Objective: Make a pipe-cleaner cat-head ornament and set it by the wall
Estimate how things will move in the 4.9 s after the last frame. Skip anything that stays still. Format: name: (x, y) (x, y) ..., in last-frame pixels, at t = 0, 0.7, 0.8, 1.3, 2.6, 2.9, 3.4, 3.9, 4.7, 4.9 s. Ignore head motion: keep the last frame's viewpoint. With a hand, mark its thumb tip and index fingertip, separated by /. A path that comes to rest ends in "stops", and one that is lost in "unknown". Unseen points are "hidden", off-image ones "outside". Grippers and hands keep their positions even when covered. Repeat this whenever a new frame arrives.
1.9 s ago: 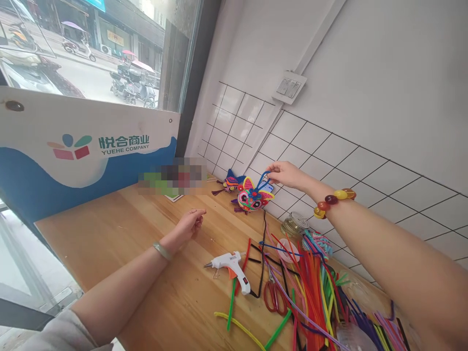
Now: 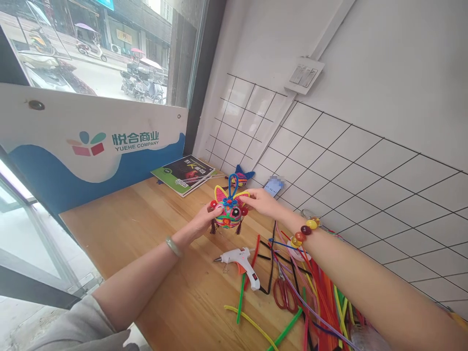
right hand: (238, 199)/(236, 202) (252, 198)/(251, 199) (249, 203)/(246, 205) (245, 208)/(241, 209) (244, 211)/(237, 205) (245, 211)/(238, 204) (246, 212)/(239, 206) (244, 210)/(242, 209) stops

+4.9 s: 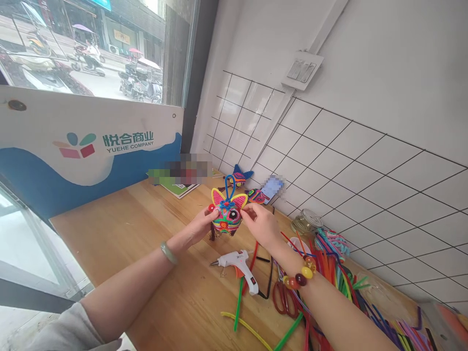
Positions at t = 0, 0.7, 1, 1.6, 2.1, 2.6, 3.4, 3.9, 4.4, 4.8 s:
rainbow cat-head ornament with pink and yellow ears: (227, 215) (228, 218) (228, 219) (229, 220) (230, 222) (230, 220) (227, 218) (224, 213) (218, 209) (216, 207)
left hand: (220, 212)/(228, 210) (222, 216)/(229, 210) (222, 216)/(229, 211) (224, 219)/(229, 213) (225, 222)/(228, 213) (226, 220)/(230, 212) (222, 210)/(227, 211) (221, 207)/(225, 209) (211, 198)/(221, 203) (207, 196)/(220, 201)
right hand: (241, 211)/(242, 213) (236, 210)/(236, 208) (237, 211)/(238, 210) (239, 214)/(239, 212) (240, 215)/(241, 213) (239, 214)/(240, 212) (247, 221)/(246, 215) (271, 267)/(262, 253) unknown

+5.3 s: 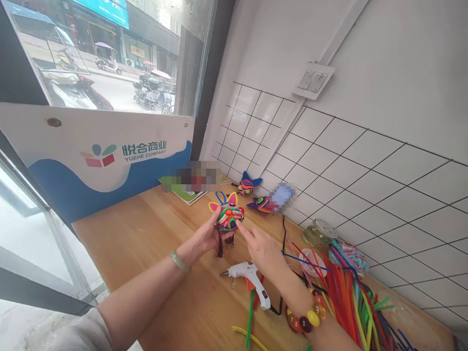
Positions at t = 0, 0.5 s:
left hand: (221, 208)/(232, 214) (226, 212)/(238, 222)
right hand: (252, 240)/(236, 222) (250, 280)/(243, 248)

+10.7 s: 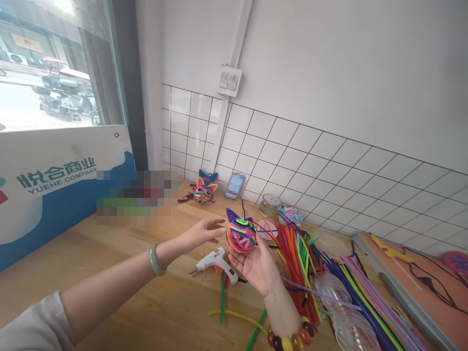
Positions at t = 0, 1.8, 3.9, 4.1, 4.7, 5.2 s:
rainbow cat-head ornament with purple ears: (241, 236) (189, 175) stops
left hand: (227, 231)/(229, 221) (188, 173)/(189, 172) (214, 260)/(221, 259) (211, 255)/(216, 256) (202, 245)/(205, 239) (198, 236)/(198, 231)

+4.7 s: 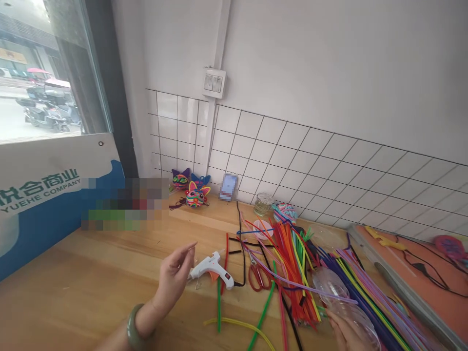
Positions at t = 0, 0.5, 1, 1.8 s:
left hand: (193, 252)/(196, 246) (189, 243)/(190, 238) (191, 241)/(190, 235) (199, 242)/(192, 240)

